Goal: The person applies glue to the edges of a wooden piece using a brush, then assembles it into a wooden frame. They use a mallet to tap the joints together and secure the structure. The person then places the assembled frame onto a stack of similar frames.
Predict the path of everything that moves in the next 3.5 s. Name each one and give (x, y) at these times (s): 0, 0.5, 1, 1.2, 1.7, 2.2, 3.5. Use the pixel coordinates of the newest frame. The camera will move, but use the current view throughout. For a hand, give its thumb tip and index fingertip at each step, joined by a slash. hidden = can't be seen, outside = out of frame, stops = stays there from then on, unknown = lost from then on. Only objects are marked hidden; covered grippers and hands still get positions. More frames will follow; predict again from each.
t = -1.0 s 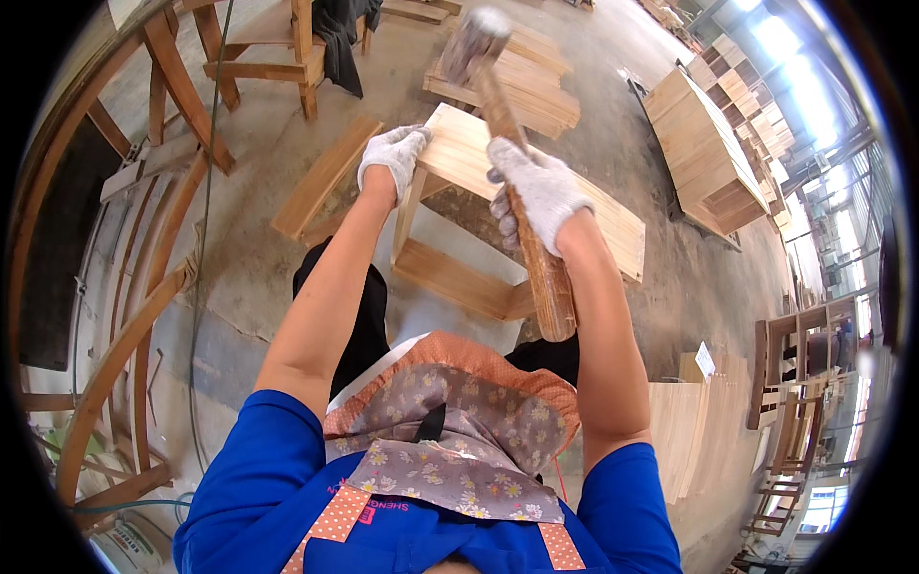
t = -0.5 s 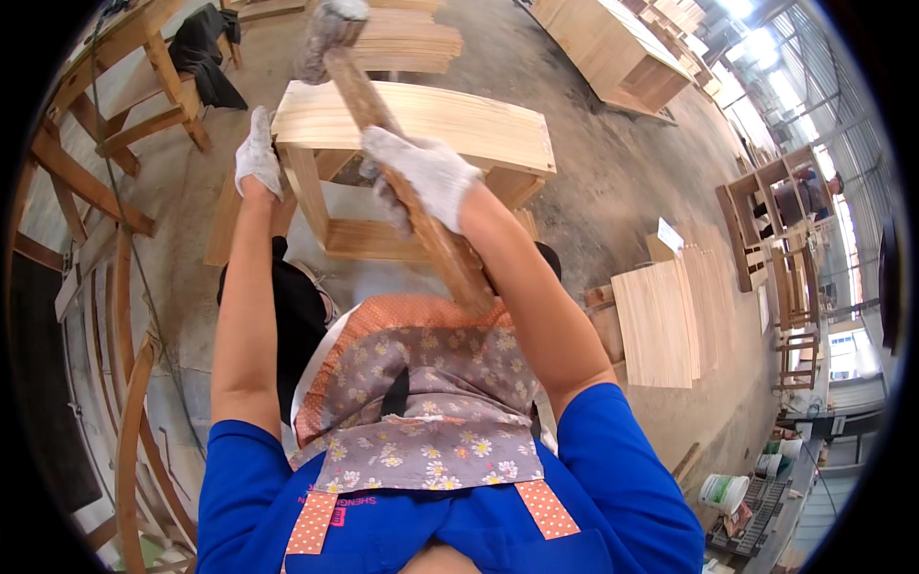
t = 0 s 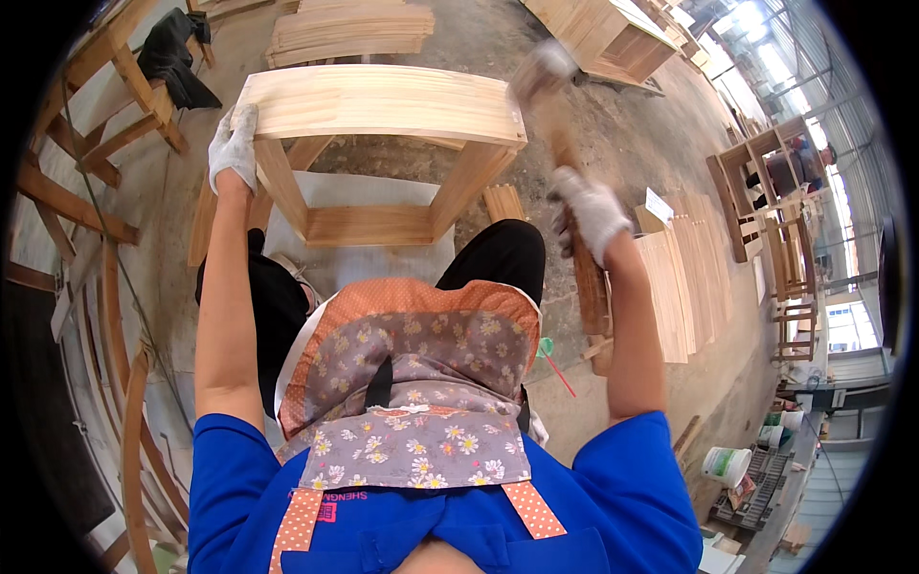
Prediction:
wooden-handled mallet: (570, 172) (578, 160) (551, 333) hidden hidden hidden hidden
left hand: (249, 108)/(245, 105) (244, 109)/(242, 107) (248, 103)/(248, 102) (243, 105)/(244, 102) (260, 135)/(256, 116) (217, 162)/(226, 147) (297, 269)/(295, 278)
right hand: (559, 168)/(555, 199) (571, 147)/(558, 177) (533, 320)/(537, 326) (524, 335)/(523, 346) (522, 325)/(526, 332) (552, 140)/(581, 101) (450, 176)/(452, 120)

